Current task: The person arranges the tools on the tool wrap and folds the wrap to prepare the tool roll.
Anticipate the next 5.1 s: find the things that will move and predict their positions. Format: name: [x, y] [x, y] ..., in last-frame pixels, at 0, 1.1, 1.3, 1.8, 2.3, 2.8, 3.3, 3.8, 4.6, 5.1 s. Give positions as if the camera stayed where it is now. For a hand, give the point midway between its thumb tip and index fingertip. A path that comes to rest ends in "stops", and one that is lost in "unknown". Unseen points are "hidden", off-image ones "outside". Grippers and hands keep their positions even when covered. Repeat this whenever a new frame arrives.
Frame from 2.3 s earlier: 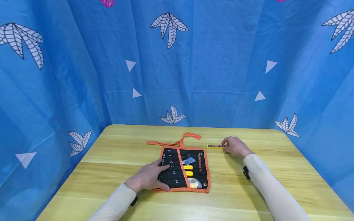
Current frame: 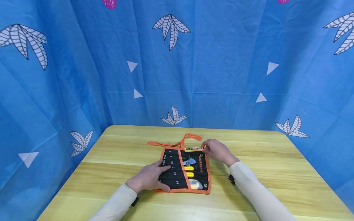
small yellow utility knife: [195, 149] [192, 150] [192, 150] [191, 152] [190, 153] [190, 153] [189, 153] stops
right hand: [203, 149] [199, 150] [199, 150] [198, 152] [195, 154] [197, 154] [197, 153] [194, 153] stops

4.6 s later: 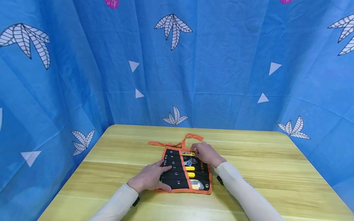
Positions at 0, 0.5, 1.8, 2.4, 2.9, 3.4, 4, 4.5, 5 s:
small yellow utility knife: [188, 153] [188, 153] [186, 154] [187, 155] [201, 162] stops
black tool wrap with orange trim and ties: [185, 171] [185, 171] [185, 171] [186, 172] [196, 174] [199, 175] [200, 179] [200, 178] [200, 176]
right hand: [193, 153] [193, 152] [189, 152] [192, 153] [206, 170] [215, 195] [217, 198] [217, 187] [215, 185]

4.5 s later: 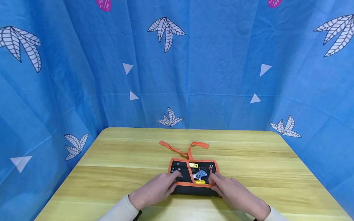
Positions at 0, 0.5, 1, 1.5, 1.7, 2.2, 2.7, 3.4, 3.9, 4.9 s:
black tool wrap with orange trim and ties: [194, 178] [194, 176] [194, 176] [195, 184] [195, 186] [196, 190] [196, 187] [195, 185] [195, 193] [195, 183]
left hand: [181, 182] [181, 183] [179, 184] [180, 191] [181, 187] [178, 183] [183, 186] [180, 184] [177, 191] [179, 179]
right hand: [211, 187] [209, 185] [209, 185] [211, 191] [211, 187] [212, 182] [212, 180] [211, 187] [211, 196] [211, 183]

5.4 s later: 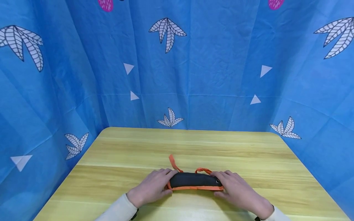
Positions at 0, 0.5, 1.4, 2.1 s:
black tool wrap with orange trim and ties: [195, 181] [195, 188] stops
left hand: [178, 181] [178, 188] [179, 180] [179, 185]

